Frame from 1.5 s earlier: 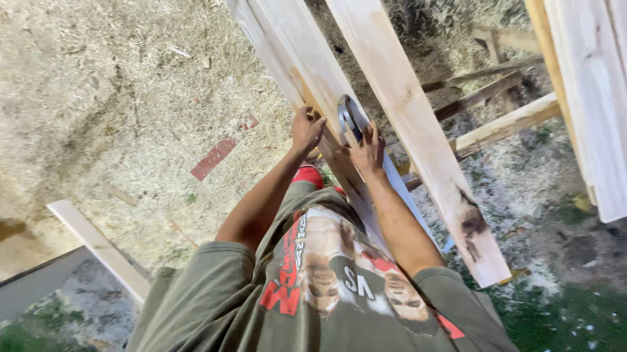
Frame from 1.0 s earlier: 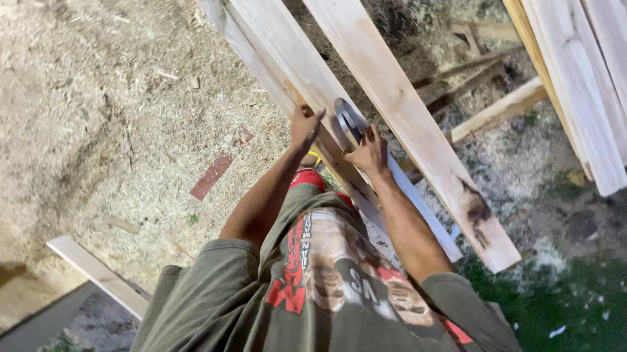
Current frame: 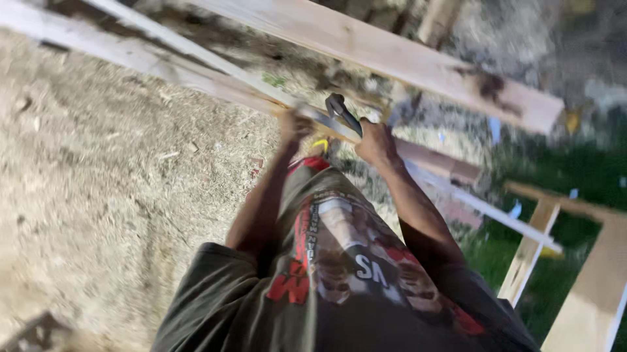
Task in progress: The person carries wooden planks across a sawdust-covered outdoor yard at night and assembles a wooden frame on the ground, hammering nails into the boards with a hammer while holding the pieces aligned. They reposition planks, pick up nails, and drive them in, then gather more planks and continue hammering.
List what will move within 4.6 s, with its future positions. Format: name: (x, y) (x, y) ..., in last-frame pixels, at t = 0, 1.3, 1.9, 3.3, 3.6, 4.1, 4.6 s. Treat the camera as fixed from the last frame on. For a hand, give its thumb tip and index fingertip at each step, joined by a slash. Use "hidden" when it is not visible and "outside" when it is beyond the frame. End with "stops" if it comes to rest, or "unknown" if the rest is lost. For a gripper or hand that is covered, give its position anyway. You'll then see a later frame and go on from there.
black claw hammer: (351, 119) (345, 236) (353, 285) outside outside (493, 301) (483, 264)
long narrow pale wooden plank: (274, 94) (306, 139) (435, 255) (445, 348) (414, 320) (425, 258) (552, 269)
left hand: (296, 90)/(306, 100) (323, 178)/(333, 163) (391, 297)/(418, 282) (397, 317)/(435, 315) (375, 287)/(408, 282) (371, 246)/(396, 230) (561, 294)/(598, 261)
right hand: (359, 139)/(358, 126) (327, 240)/(345, 240) (337, 271)/(347, 284) outside outside (510, 285)/(510, 281) (510, 239)/(512, 233)

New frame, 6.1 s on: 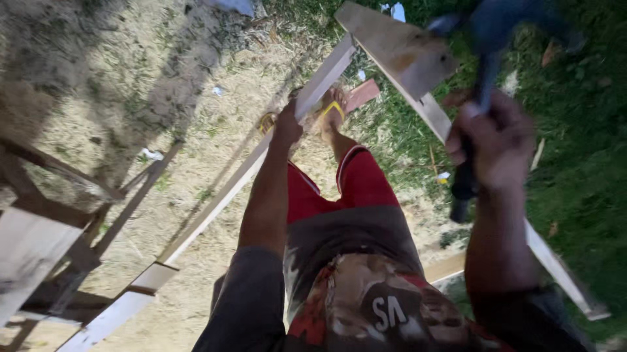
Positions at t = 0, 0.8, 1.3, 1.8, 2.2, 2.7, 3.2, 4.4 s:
black claw hammer: (483, 93) (456, 19) (443, 9) (441, 8) (425, 8) (428, 8) (427, 15) outside
long narrow pale wooden plank: (230, 189) (244, 170) (237, 170) (237, 165) (238, 165) (235, 164) (243, 150) (242, 131)
left hand: (302, 118)/(297, 78) (309, 111)/(301, 83) (326, 89)/(308, 70) (345, 42)/(340, 29) (345, 46)/(340, 29) (343, 40)/(336, 25) (344, 32)/(345, 22) (351, 35)/(341, 15)
right hand: (465, 107)/(455, 101) (422, 6)/(428, 7) (412, 2)/(423, 3) (391, 9)/outside (393, 6)/outside (399, 10)/(411, 2) (410, 10)/outside outside

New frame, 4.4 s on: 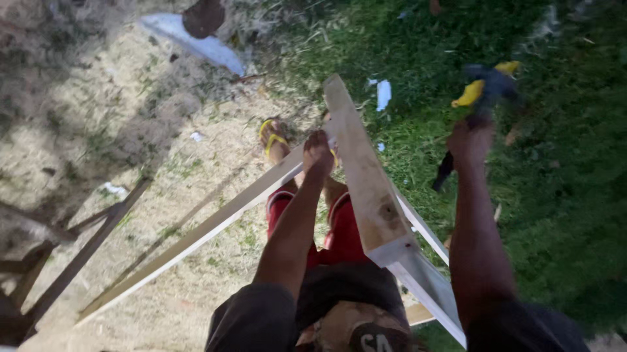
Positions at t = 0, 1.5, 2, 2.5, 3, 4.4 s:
black claw hammer: (474, 119) (411, 158) (415, 152) (388, 153) (391, 164) (487, 105)
long narrow pale wooden plank: (211, 225) (209, 235) (206, 240) (202, 243) (197, 247) (192, 240)
left hand: (332, 137)/(323, 118) (340, 144)/(332, 127) (340, 153)/(330, 132) (344, 155)/(333, 134) (345, 148)/(332, 136) (335, 146)/(328, 120)
right hand: (442, 101)/(450, 101) (405, 133)/(415, 106) (404, 127)/(409, 109) (389, 144)/(398, 127) (391, 149)/(400, 128) (448, 90)/(469, 69)

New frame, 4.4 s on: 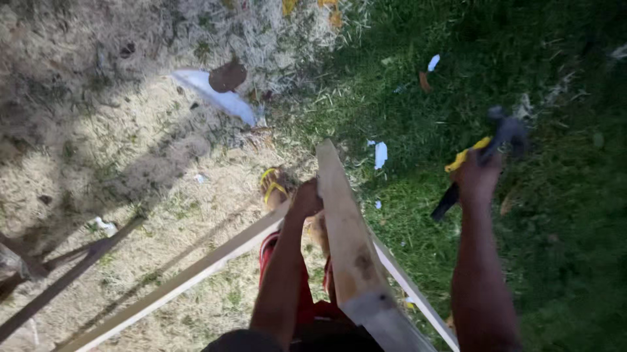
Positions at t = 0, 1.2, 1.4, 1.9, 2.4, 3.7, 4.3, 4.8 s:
black claw hammer: (480, 161) (372, 188) (418, 179) (390, 214) (412, 289) (398, 234) (396, 222) (365, 215)
long narrow pale wooden plank: (176, 284) (183, 283) (182, 283) (174, 292) (170, 302) (170, 302) (178, 289) (177, 289)
left hand: (337, 191)/(332, 167) (332, 204)/(324, 178) (330, 202)/(321, 177) (324, 203)/(314, 186) (310, 264)/(297, 231) (311, 233)/(305, 202) (307, 203)/(305, 198) (308, 207)/(307, 197)
right hand: (444, 146)/(461, 130) (371, 183)/(374, 168) (395, 173)/(400, 161) (365, 205)/(376, 191) (366, 267)/(365, 245) (373, 224)/(382, 216) (372, 192)/(383, 181) (368, 201)/(381, 183)

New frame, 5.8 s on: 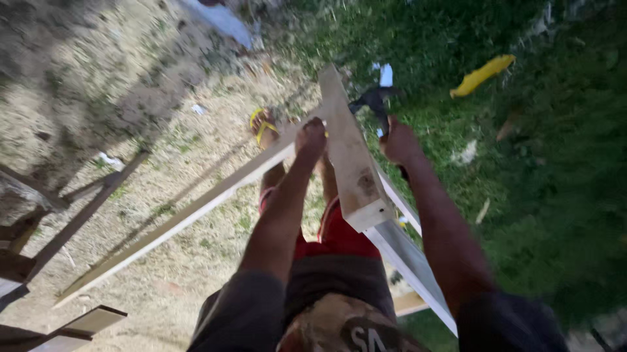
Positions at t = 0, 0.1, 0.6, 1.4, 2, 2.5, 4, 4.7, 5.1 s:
black claw hammer: (385, 125) (382, 132) (420, 218) (421, 270) (411, 137) (437, 108) (395, 194) outside outside
long narrow pale wooden plank: (192, 212) (190, 214) (174, 207) stops
left hand: (326, 124)/(322, 113) (325, 124)/(325, 113) (328, 170)/(318, 146) (317, 226)/(318, 201) (322, 108)/(332, 116) (358, 116)/(359, 121) (296, 150)/(302, 156) (301, 285)/(307, 274) (275, 328)/(283, 315)
right hand: (362, 125)/(377, 95) (360, 124)/(372, 96) (393, 201)/(393, 210) (400, 254)/(407, 258) (386, 126)/(393, 123) (401, 89)/(411, 95) (367, 179)/(373, 174) outside outside

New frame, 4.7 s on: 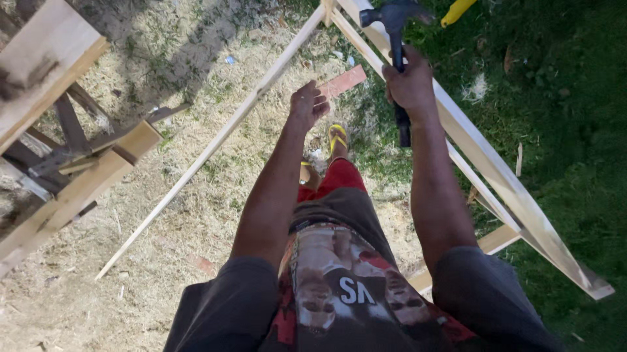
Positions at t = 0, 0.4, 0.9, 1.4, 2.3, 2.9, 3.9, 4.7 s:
black claw hammer: (399, 66) (340, 127) (191, 256) (117, 301) (183, 297) outside outside outside
left hand: (317, 67)/(324, 79) (297, 105)/(305, 109) (171, 251)/(183, 242) (124, 267)/(134, 260) (177, 262)/(183, 263) (156, 322)/(164, 318) outside outside
right hand: (374, 50)/(381, 37) (310, 121)/(318, 98) (180, 274)/(173, 266) (100, 315)/(106, 303) (172, 285)/(177, 288) (162, 349)/(166, 348) outside outside

